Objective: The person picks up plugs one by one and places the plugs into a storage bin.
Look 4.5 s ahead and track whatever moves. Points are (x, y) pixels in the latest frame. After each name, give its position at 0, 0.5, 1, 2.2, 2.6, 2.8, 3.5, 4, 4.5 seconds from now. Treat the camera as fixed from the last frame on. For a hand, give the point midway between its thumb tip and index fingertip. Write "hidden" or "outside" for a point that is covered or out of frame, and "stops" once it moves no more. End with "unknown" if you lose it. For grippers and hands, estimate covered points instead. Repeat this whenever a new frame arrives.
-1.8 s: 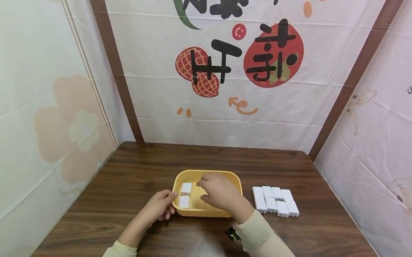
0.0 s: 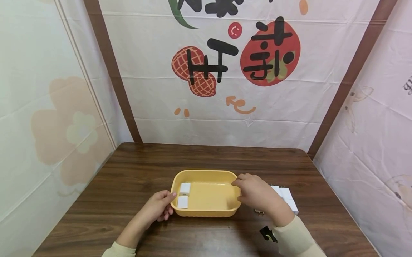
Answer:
right hand: (227, 191) (235, 194) (241, 195) (249, 203) stops

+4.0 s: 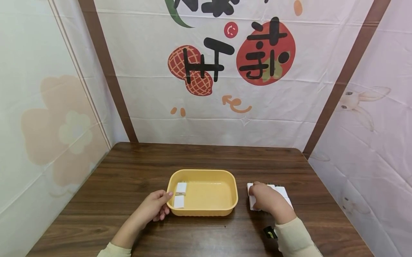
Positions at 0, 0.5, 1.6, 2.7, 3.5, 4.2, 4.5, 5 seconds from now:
white charger plug: (253, 203) (253, 200) (254, 200) (251, 192) (235, 188) (220, 190) (215, 190) (208, 189)
right hand: (245, 204) (245, 201) (245, 200) (242, 191) (225, 188) (212, 191) (207, 191) (200, 191)

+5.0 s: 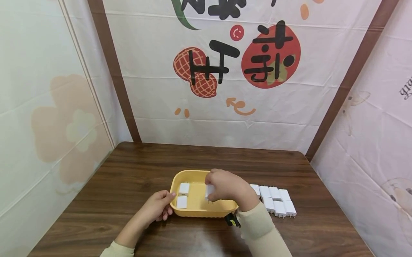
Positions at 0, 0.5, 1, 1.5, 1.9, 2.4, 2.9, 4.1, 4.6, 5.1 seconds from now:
white charger plug: (210, 191) (205, 192) (201, 194) (198, 196) (196, 197) (195, 199) stops
right hand: (202, 193) (197, 194) (194, 195) (189, 197) (188, 199) (186, 200) (186, 203) (185, 203) (185, 202) (187, 192)

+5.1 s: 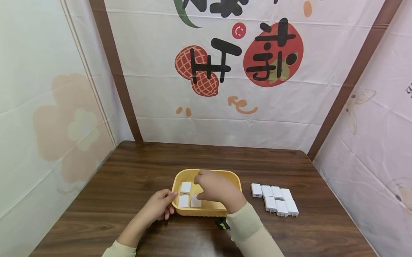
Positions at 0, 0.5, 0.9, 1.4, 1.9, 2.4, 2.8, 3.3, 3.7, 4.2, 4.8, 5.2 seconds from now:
white charger plug: (256, 190) (256, 190) hidden hidden hidden hidden hidden (254, 191) (254, 190) (255, 188) (251, 183) (245, 185)
right hand: (189, 192) (200, 189) (210, 190) (225, 187) (232, 186) (242, 190) (243, 190) (247, 190) (249, 189) (249, 189) (243, 184) (237, 186)

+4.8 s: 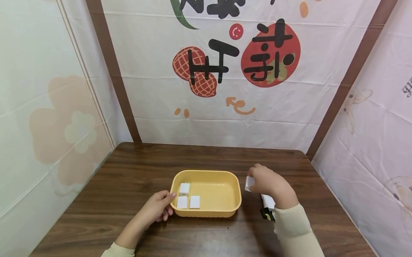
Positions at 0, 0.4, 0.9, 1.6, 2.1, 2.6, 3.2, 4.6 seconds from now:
white charger plug: (250, 183) (243, 185) (240, 186) (235, 186) (230, 184) (221, 182) (213, 181) (199, 184)
right hand: (242, 184) (235, 186) (231, 189) (226, 188) (221, 185) (211, 184) (204, 182) (191, 186)

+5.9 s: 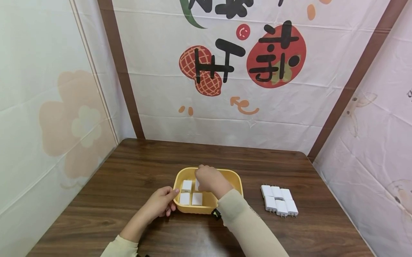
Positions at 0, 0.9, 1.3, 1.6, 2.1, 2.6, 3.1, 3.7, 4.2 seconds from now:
right hand: (192, 186) (190, 189) (190, 188) (190, 188) (191, 188) (191, 186) (190, 180) (197, 180) (200, 181)

